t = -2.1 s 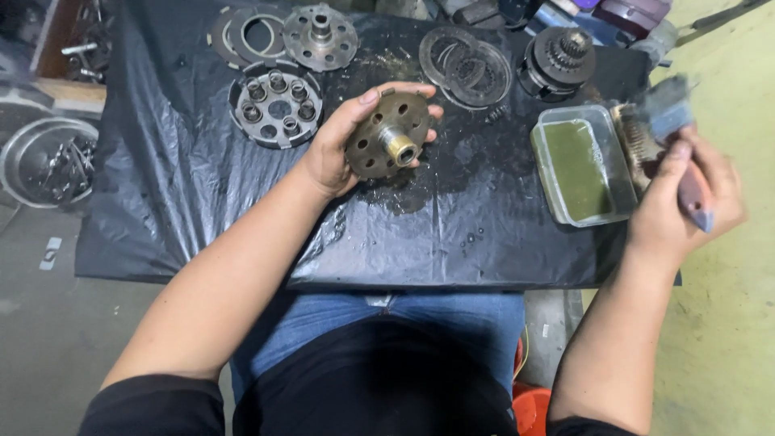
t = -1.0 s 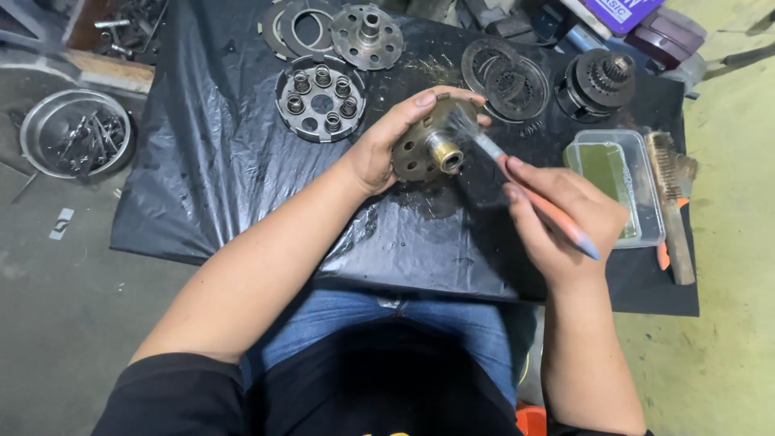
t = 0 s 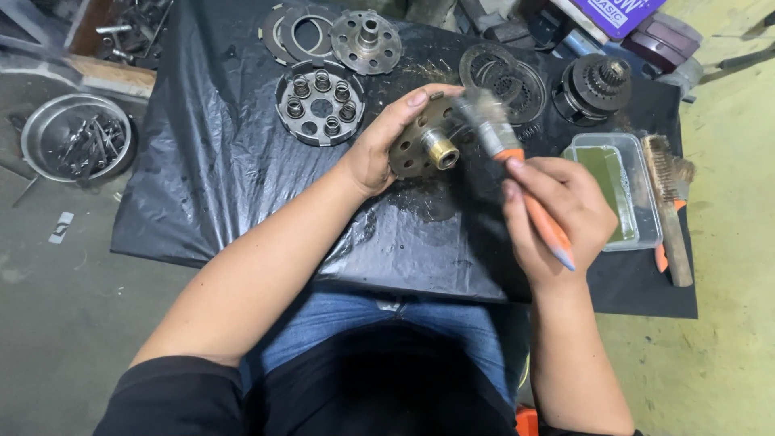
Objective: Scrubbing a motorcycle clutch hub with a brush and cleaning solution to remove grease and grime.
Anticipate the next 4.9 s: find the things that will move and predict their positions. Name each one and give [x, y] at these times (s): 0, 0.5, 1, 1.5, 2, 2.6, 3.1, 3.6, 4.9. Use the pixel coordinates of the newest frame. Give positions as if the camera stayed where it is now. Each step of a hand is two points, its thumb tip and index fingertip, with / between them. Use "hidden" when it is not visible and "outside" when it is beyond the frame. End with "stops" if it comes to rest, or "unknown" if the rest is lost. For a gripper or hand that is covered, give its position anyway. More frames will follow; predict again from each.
perforated clutch hub with brass sleeve: [429, 137] [434, 135] [428, 140] [421, 129] [420, 126] [419, 128] [417, 128] [417, 121] [427, 114]
orange-handled paintbrush: [515, 168] [473, 199] [489, 176] [480, 155] [456, 187] [468, 160] [480, 149] [452, 192] [502, 165]
left hand: [421, 95]/[462, 90] [430, 104]/[476, 96] [424, 101]/[468, 95] [411, 85]/[456, 81] [399, 69]/[459, 85] [400, 71]/[458, 86] [400, 70]/[452, 87] [410, 87]/[446, 73] [430, 113]/[459, 82]
right hand: [507, 183]/[510, 168] [472, 214]/[466, 205] [487, 197]/[478, 181] [477, 174]/[463, 156] [449, 197]/[435, 188] [464, 174]/[454, 157] [475, 160]/[467, 145] [450, 206]/[436, 195] [501, 172]/[495, 161]

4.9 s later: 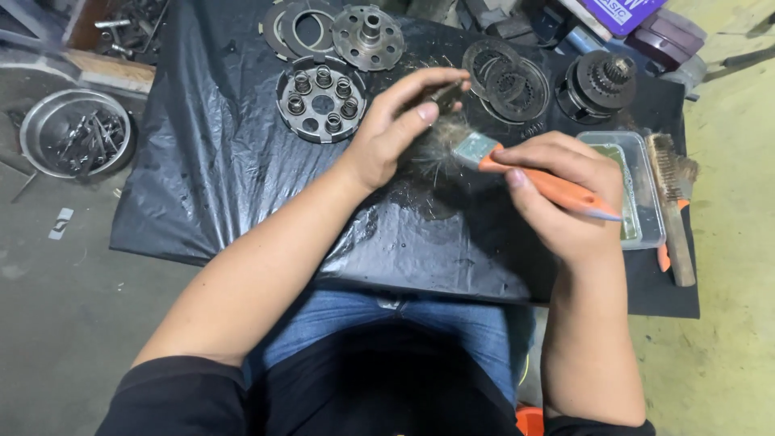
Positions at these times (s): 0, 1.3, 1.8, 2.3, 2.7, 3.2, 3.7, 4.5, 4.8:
perforated clutch hub with brass sleeve: [432, 109] [435, 109] [439, 116] [416, 107] [414, 111] [407, 104] [403, 100] [397, 92] [399, 92]
orange-handled paintbrush: [509, 162] [475, 187] [511, 178] [519, 104] [519, 108] [503, 118] [495, 122] [491, 135] [494, 124]
left hand: [436, 109]/[465, 77] [432, 101]/[457, 75] [440, 111]/[472, 87] [402, 72]/[446, 54] [401, 74]/[443, 59] [374, 55]/[426, 45] [376, 57]/[414, 47] [398, 67]/[404, 39] [400, 67]/[403, 39]
right hand: [507, 169]/[501, 158] [468, 190]/[461, 180] [506, 179]/[500, 167] [521, 89]/[501, 89] [539, 89]/[507, 93] [521, 92]/[493, 105] [504, 111]/[491, 111] [489, 116]/[477, 126] [508, 106]/[493, 112]

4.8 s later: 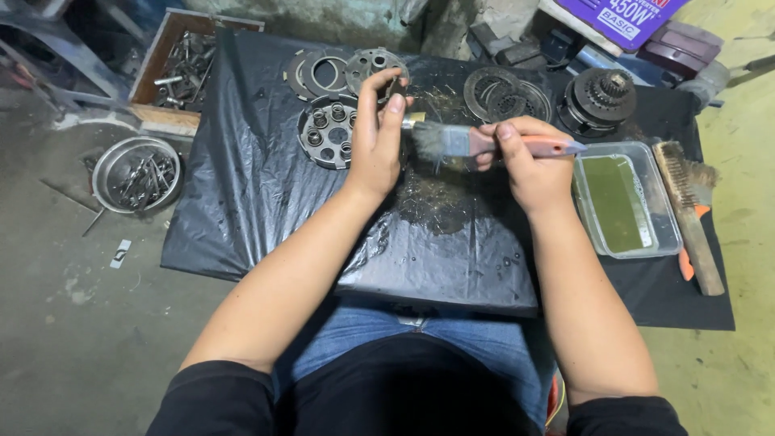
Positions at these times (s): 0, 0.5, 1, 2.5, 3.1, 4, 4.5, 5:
perforated clutch hub with brass sleeve: [401, 121] [406, 126] [403, 126] [413, 136] [416, 139] [418, 141] [412, 135] [409, 134]
orange-handled paintbrush: [490, 143] [482, 149] [475, 156] [504, 135] [520, 129] [508, 138] [513, 134] [518, 131]
left hand: [398, 100]/[402, 76] [390, 92]/[413, 82] [373, 84]/[410, 79] [409, 110]/[433, 87] [413, 115]/[440, 91] [417, 117]/[441, 95] [407, 108]/[430, 87] [406, 105]/[425, 85]
right hand: [501, 126]/[490, 132] [479, 151]/[477, 140] [470, 167]/[465, 159] [538, 110]/[498, 125] [576, 113]/[514, 119] [551, 103]/[503, 131] [556, 102]/[511, 123] [561, 117]/[520, 123]

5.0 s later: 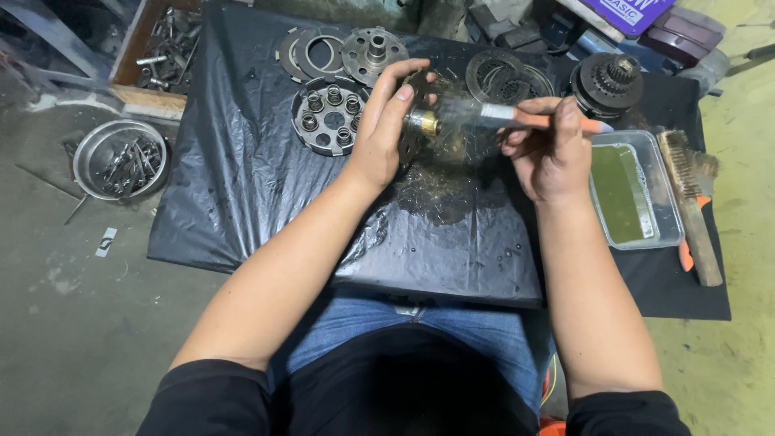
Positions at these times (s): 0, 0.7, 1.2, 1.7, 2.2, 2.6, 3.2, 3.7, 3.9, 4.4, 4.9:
orange-handled paintbrush: [523, 117] [514, 118] [510, 117] [485, 136] [500, 114] [504, 103] [505, 109] [485, 147] [484, 154] [533, 134] [558, 73]
left hand: [408, 88]/[428, 67] [403, 84]/[416, 62] [406, 84]/[419, 63] [388, 77]/[411, 59] [394, 79]/[426, 64] [408, 86]/[433, 69] [416, 91]/[437, 75] [411, 91]/[420, 64] [389, 80]/[407, 57] [394, 83]/[417, 62] [401, 83]/[422, 62]
right hand: [570, 103]/[525, 109] [564, 109]/[515, 103] [561, 110]/[513, 110] [498, 122]/[481, 134] [514, 107]/[514, 95] [525, 100]/[515, 92] [561, 94]/[518, 102] [515, 130]/[499, 111] [499, 118]/[487, 116] [623, 103]/[552, 102] [597, 81]/[571, 67]

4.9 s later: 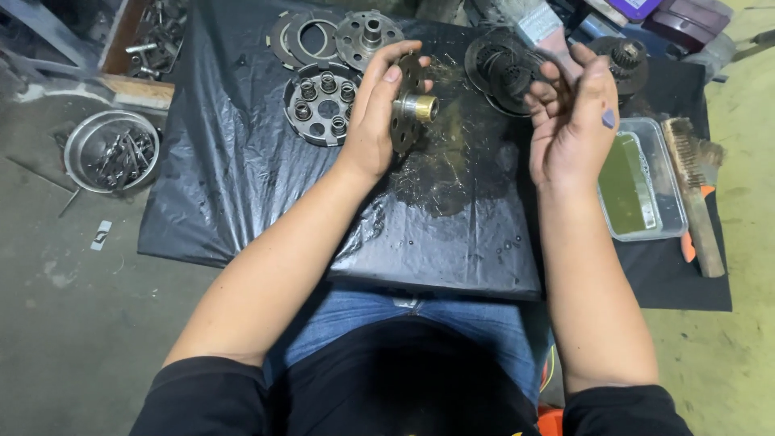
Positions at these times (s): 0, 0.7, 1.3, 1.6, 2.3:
orange-handled paintbrush: [562, 58] [556, 77] [516, 103] [517, 101] [491, 117]
left hand: [396, 69]/[419, 47] [399, 72]/[421, 49] [408, 80]/[429, 56] [405, 80]/[431, 56] [403, 77]/[431, 59]
right hand: [603, 65]/[574, 51] [600, 66]/[573, 83] [535, 94]/[525, 95] [541, 93]/[529, 94] [506, 125]/[505, 112]

